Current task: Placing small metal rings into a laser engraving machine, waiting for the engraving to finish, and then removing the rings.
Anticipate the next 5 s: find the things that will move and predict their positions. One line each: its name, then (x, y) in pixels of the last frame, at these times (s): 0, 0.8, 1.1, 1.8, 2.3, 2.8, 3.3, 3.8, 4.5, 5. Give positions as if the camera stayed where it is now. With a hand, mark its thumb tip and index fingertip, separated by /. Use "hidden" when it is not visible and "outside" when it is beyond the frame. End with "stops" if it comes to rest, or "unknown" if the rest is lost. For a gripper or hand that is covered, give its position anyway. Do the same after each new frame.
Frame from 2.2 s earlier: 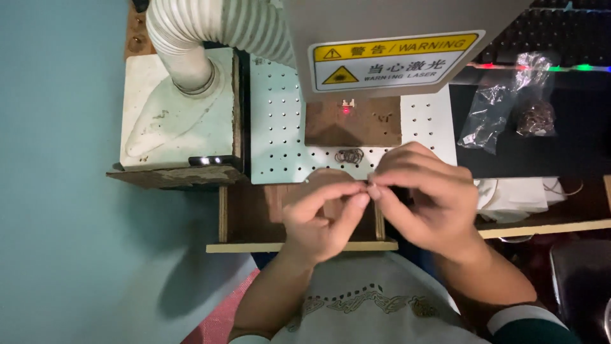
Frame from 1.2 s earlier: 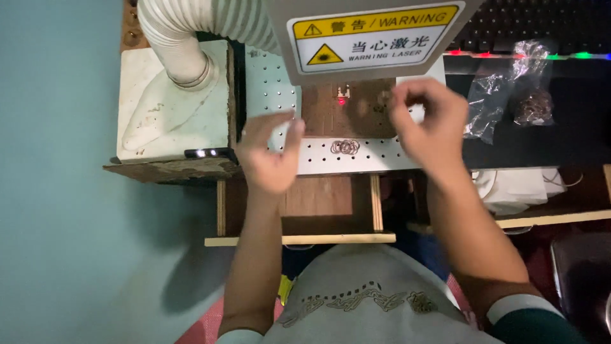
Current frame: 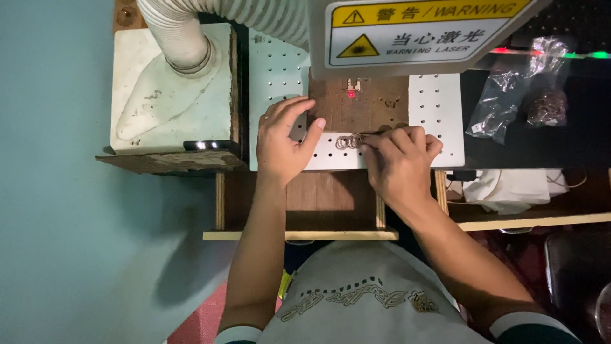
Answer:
small metal ring: (357, 140) (375, 162) (373, 164) (368, 150) (362, 97) (351, 92) (351, 92) (351, 92) hidden hidden
left hand: (321, 119)/(314, 102) (373, 160)/(372, 158) (367, 160)/(379, 154) (356, 150)/(363, 148) (342, 105)/(336, 94) (342, 98)/(341, 90) (344, 95)/(346, 89) (345, 95)/(345, 91) (327, 137)/(302, 95) (325, 135)/(302, 97)
right hand: (369, 143)/(366, 143) (377, 153)/(375, 148) (371, 163)/(374, 145) (368, 153)/(374, 151) (371, 97)/(372, 95) (363, 93)/(360, 90) (362, 99)/(359, 96) (365, 99)/(360, 95) (385, 137)/(400, 97) (381, 138)/(398, 100)

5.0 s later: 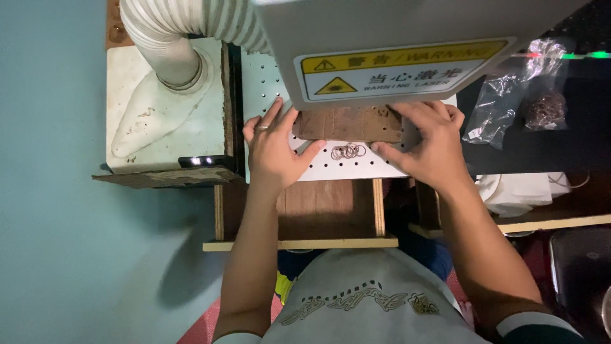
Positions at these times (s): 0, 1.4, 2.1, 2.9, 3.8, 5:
small metal ring: hidden hidden hidden hidden (337, 154) (352, 154)
left hand: (320, 146)/(296, 108) (321, 147)/(298, 110) (321, 146)/(299, 108) (324, 148)/(296, 107) (337, 159)/(331, 151) (343, 156)/(345, 149)
right hand: (376, 148)/(393, 110) (379, 148)/(391, 110) (376, 147)/(391, 110) (379, 146)/(398, 103) (354, 95)/(350, 90) (354, 163)/(359, 159)

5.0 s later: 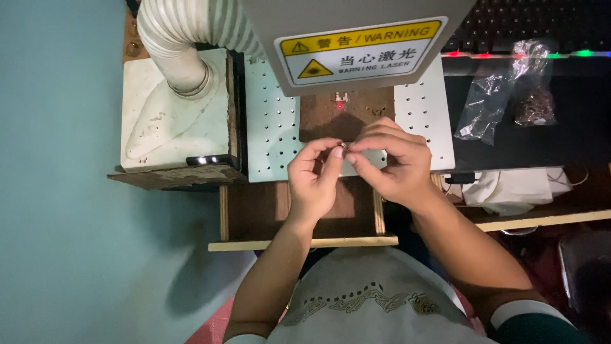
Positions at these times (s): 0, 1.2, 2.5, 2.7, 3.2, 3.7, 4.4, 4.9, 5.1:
small metal ring: (345, 147) (341, 100) (341, 103) hidden hidden hidden hidden hidden hidden
left hand: (337, 151)/(339, 144) (329, 114)/(325, 102) (334, 106)/(327, 98) (318, 131)/(294, 103) (318, 143)/(298, 109) (318, 142)/(300, 117) (319, 144)/(298, 111) stops
right hand: (345, 153)/(350, 149) (354, 103)/(363, 102) (348, 100)/(356, 92) (379, 119)/(398, 87) (382, 147)/(391, 116) (380, 147)/(390, 124) (381, 145)/(393, 121) stops

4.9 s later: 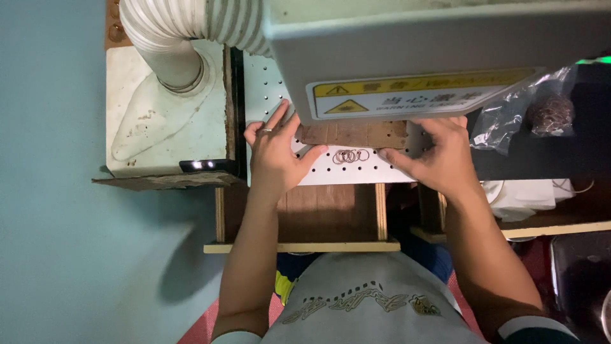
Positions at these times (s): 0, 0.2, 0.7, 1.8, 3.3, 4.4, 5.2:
small metal ring: hidden hidden hidden hidden (357, 168) (348, 108) (349, 107)
left hand: (325, 149)/(303, 112) (326, 149)/(300, 116) (327, 149)/(298, 117) (320, 154)/(305, 107) (351, 167)/(356, 168) (340, 113)/(340, 108) (340, 113)/(337, 102)
right hand: (388, 153)/(407, 128) (391, 155)/(405, 125) (390, 156)/(403, 125) (364, 105)/(370, 89) (359, 172)/(359, 164) (360, 110)/(367, 112) (359, 110)/(368, 108)

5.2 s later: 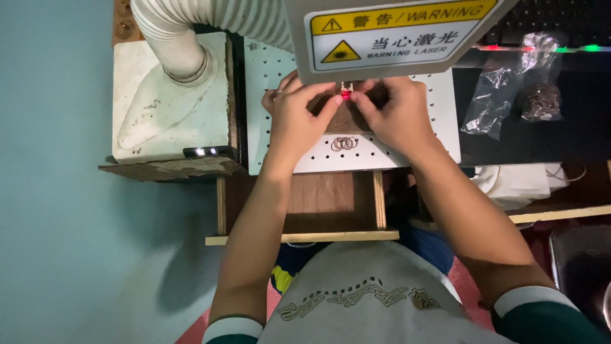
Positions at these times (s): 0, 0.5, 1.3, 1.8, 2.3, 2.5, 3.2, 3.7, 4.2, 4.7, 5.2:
small metal ring: (346, 94) hidden hidden hidden hidden hidden (346, 91) (351, 113) (373, 175) (367, 174) hidden
left hand: (337, 99)/(334, 89) (318, 140)/(299, 103) (318, 139)/(299, 102) (319, 138)/(299, 105) (319, 139)/(298, 104) (319, 139)/(297, 101) (319, 140)/(295, 94) (342, 133)/(335, 114) (364, 169)/(364, 169) (358, 170)/(359, 166) (324, 144)/(321, 137)
right hand: (355, 97)/(364, 95) (385, 139)/(393, 99) (384, 139)/(394, 101) (384, 139)/(395, 102) (381, 142)/(396, 100) (386, 140)/(399, 97) (368, 95)/(380, 108) (352, 111)/(352, 108) (386, 176)/(416, 156) (369, 179)/(387, 158) (372, 70)/(374, 59)

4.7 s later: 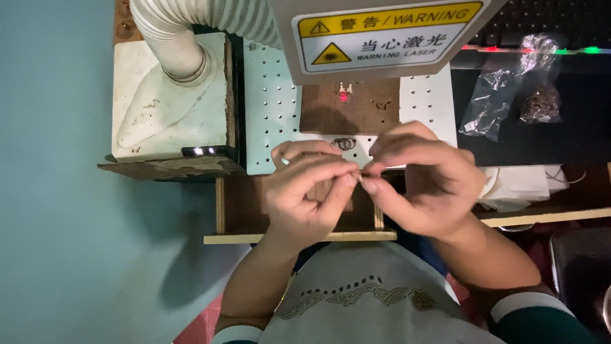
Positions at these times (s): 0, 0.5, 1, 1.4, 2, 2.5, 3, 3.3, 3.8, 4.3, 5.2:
small metal ring: hidden hidden hidden (336, 142) (334, 143) (337, 150) (369, 122) (365, 133) (357, 141) (346, 95) (345, 95)
left hand: (352, 171)/(354, 167) (322, 144)/(318, 138) (343, 149)/(341, 146) (334, 149)/(336, 147) (331, 150)/(335, 147) (333, 156)/(334, 154) (325, 149)/(328, 149) (324, 148)/(326, 142) (349, 143)/(350, 137) (338, 104)/(335, 94) (337, 88)/(338, 83)
right hand: (362, 181)/(381, 160) (369, 71)/(372, 59) (367, 120)/(376, 95) (366, 119)/(373, 98) (363, 127)/(371, 110) (342, 148)/(340, 154) (377, 115)/(371, 116) (371, 142)/(370, 127) (361, 142)/(360, 137) (360, 92)/(365, 91) (353, 89)/(361, 90)

